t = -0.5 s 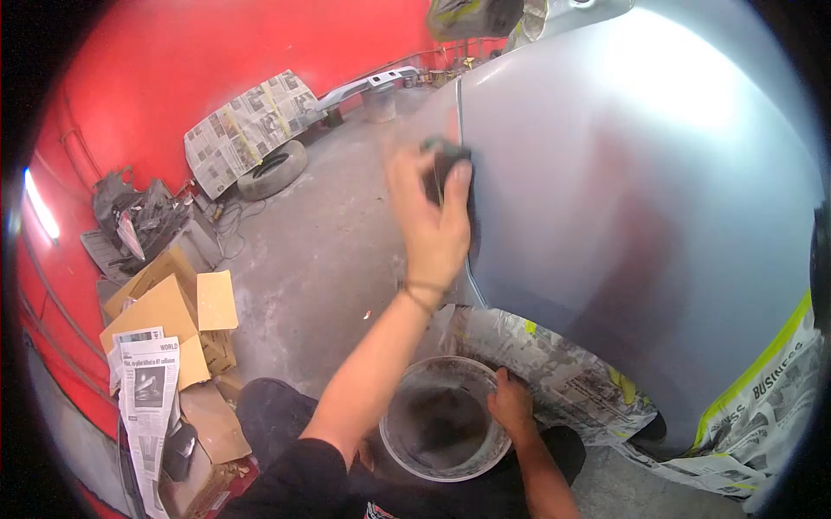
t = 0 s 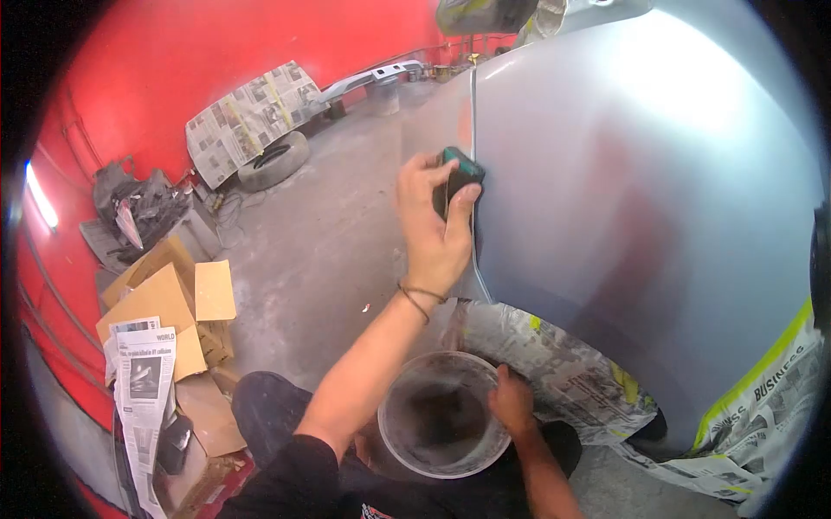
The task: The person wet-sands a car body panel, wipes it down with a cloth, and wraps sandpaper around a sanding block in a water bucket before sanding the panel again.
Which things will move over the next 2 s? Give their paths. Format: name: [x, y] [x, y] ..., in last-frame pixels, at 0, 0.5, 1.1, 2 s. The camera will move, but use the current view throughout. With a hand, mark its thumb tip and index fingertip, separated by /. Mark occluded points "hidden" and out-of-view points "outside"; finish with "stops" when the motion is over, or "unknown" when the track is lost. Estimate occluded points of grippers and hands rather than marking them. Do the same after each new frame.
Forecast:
dark sanding block with sandpaper: [458, 180] [459, 155] [462, 136] [423, 135]
left hand: [474, 170]/[454, 151] [474, 162]/[453, 149] [473, 122]/[447, 114] [438, 133]/[416, 131]

